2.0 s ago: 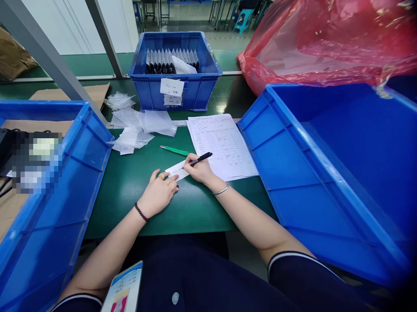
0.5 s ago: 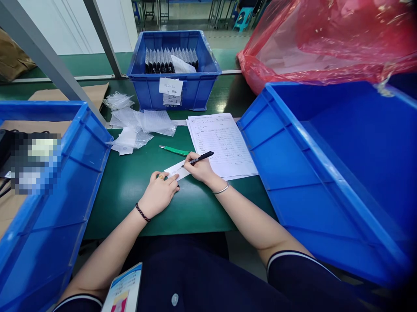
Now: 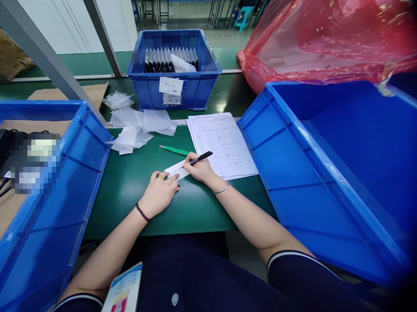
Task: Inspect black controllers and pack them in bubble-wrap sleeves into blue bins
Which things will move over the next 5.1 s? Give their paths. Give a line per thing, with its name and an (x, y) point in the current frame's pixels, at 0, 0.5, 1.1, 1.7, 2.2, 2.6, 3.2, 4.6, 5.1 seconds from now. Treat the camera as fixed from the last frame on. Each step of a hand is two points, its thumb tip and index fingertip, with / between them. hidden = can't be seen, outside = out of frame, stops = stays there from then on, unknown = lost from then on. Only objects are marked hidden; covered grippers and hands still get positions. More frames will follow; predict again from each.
black pen: (199, 159) (200, 159) (196, 158) (194, 159) (191, 162) (191, 163) (194, 160) stops
right hand: (186, 164)/(188, 166) (183, 160)/(183, 161) (180, 163)/(180, 163) (179, 164)/(179, 164) (178, 169)/(179, 169) (178, 169)/(179, 170) (180, 165)/(180, 167) (181, 163)/(181, 163) (180, 163)/(181, 163)

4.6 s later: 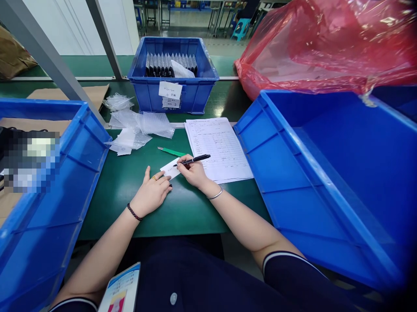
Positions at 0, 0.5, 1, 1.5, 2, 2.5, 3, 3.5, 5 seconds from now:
black pen: (194, 160) (193, 161) (192, 160) (192, 162) (190, 159) (188, 161) (187, 162) stops

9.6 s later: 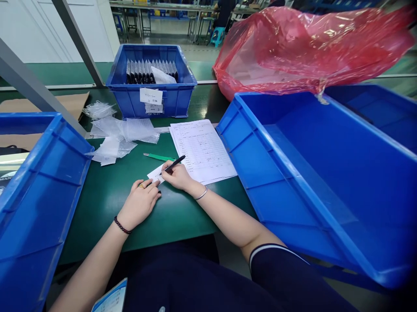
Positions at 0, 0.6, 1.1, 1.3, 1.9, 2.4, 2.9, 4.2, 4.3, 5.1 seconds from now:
left hand: (159, 194)/(159, 194) (160, 194)/(159, 194) (159, 193)/(160, 193) (159, 193)/(159, 194) (159, 193)/(159, 193) (159, 193)/(159, 194) (159, 194)/(158, 194) (154, 190)/(155, 190) stops

